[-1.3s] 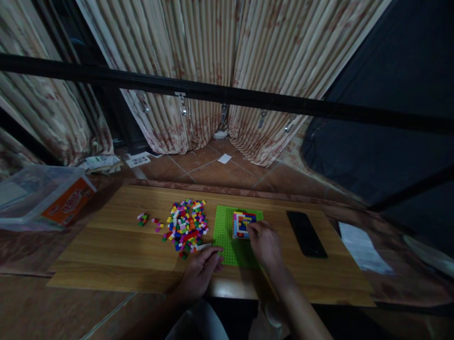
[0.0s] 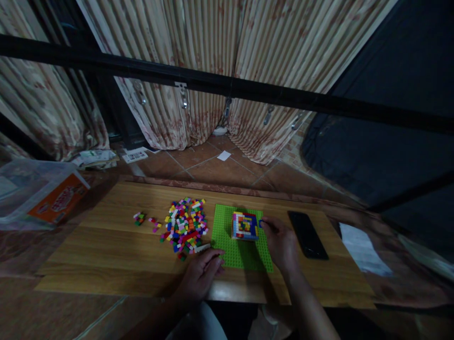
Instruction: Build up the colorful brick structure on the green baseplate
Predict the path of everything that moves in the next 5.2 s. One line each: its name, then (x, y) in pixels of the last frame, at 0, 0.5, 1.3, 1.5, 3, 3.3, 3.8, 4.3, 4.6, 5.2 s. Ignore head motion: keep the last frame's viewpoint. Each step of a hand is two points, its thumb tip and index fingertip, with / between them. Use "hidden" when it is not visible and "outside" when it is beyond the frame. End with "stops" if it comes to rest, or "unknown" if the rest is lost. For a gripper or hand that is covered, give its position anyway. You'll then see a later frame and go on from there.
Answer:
small blue brick: (261, 224) (245, 223) (245, 221) (245, 222) (252, 228) (248, 226) (246, 226) (248, 223) (250, 223) hidden
right hand: (263, 223)/(260, 221) (250, 227)/(243, 228) (250, 227)/(242, 226) (250, 227)/(243, 226) (254, 232)/(251, 230) (252, 229)/(246, 228) (250, 229)/(243, 229) (250, 229)/(247, 224) stops

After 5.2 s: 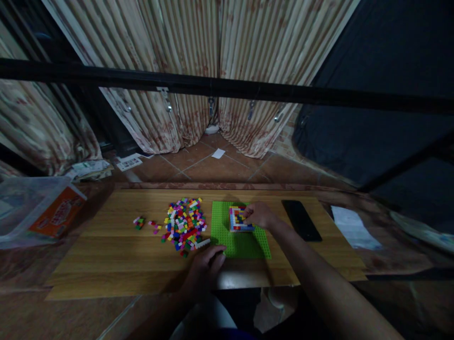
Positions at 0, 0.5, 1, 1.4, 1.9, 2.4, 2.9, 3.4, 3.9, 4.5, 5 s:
small blue brick: hidden hidden hidden hidden hidden (176, 230) (245, 227) (254, 224) (241, 215) (241, 217) hidden
left hand: (224, 255)/(228, 250) (221, 252)/(226, 248) (188, 261)/(191, 249) (174, 252)/(173, 234) (128, 225)/(131, 216) (150, 217)/(153, 209) (156, 207)/(158, 201) (162, 193)/(162, 190) (163, 192)/(162, 190) unknown
right hand: (245, 222)/(245, 219) (239, 246)/(237, 246) (218, 249)/(211, 251) (200, 245)/(194, 250) (169, 234)/(168, 229) (176, 235)/(172, 231) (244, 232)/(245, 224) (256, 227)/(254, 220) (249, 219)/(240, 217) (250, 222)/(239, 221) (251, 226)/(241, 222)

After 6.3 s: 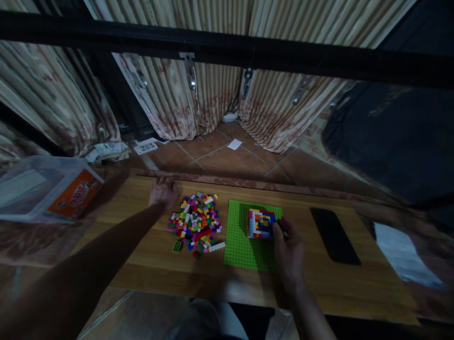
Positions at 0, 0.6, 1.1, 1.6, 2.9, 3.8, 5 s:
right hand: (277, 224)/(279, 218) (225, 242)/(219, 235) (184, 256)/(179, 245) (178, 253)/(177, 244) (210, 229)/(207, 230) (218, 231)/(215, 228) (259, 229)/(256, 227)

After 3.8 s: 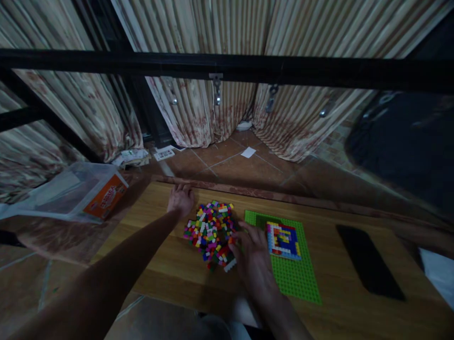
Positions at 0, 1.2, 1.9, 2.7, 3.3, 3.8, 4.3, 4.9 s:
green baseplate with colorful brick structure: (278, 251) (278, 251) (278, 251) (278, 251) (278, 251) (285, 253) (292, 262) (285, 261)
right hand: (235, 242)/(232, 239) (278, 244)/(276, 242) (279, 240)/(294, 228) (278, 238)/(293, 228) (282, 237)/(293, 229) (278, 245)/(303, 224) (299, 273)/(288, 228) (264, 223)/(278, 203)

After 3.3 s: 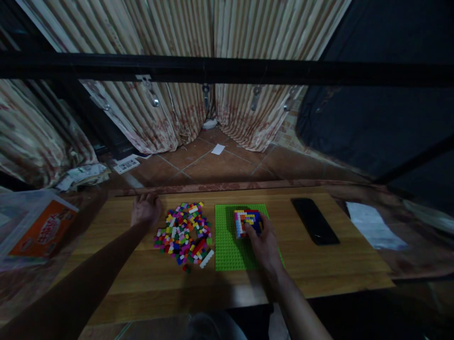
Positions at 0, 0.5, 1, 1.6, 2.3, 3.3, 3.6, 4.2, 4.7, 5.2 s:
green baseplate with colorful brick structure: (245, 235) (252, 235) (259, 242) (255, 242) stops
small pale brick: hidden hidden hidden hidden hidden hidden hidden (238, 230) (252, 219) (243, 220)
right hand: (247, 223)/(257, 212) (247, 230)/(263, 207) (264, 249)/(251, 213) (229, 214)/(241, 193) (223, 220)/(233, 198) (237, 221)/(240, 204) (212, 241)/(207, 232) (242, 236)/(235, 229) (252, 220)/(249, 217) (244, 221)/(240, 218)

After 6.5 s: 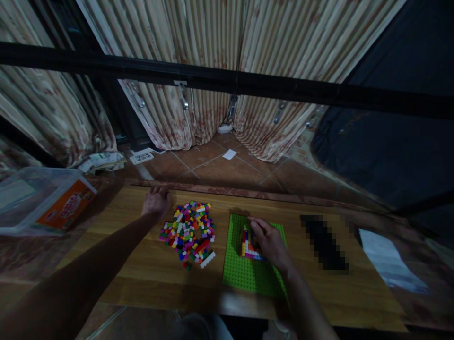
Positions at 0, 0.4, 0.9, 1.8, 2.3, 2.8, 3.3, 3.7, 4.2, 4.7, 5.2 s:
long white brick: (208, 260) (208, 260) (208, 260) (219, 255) (249, 253) (264, 228) (257, 229) stops
right hand: (252, 223)/(246, 220) (245, 223)/(241, 228) (246, 228)/(243, 224) (228, 259)/(215, 253) (256, 251)/(251, 247) (271, 229)/(266, 230) (263, 228)/(258, 229) (262, 227)/(257, 228) (261, 228)/(256, 228) (276, 217)/(266, 219) (251, 222)/(250, 233)

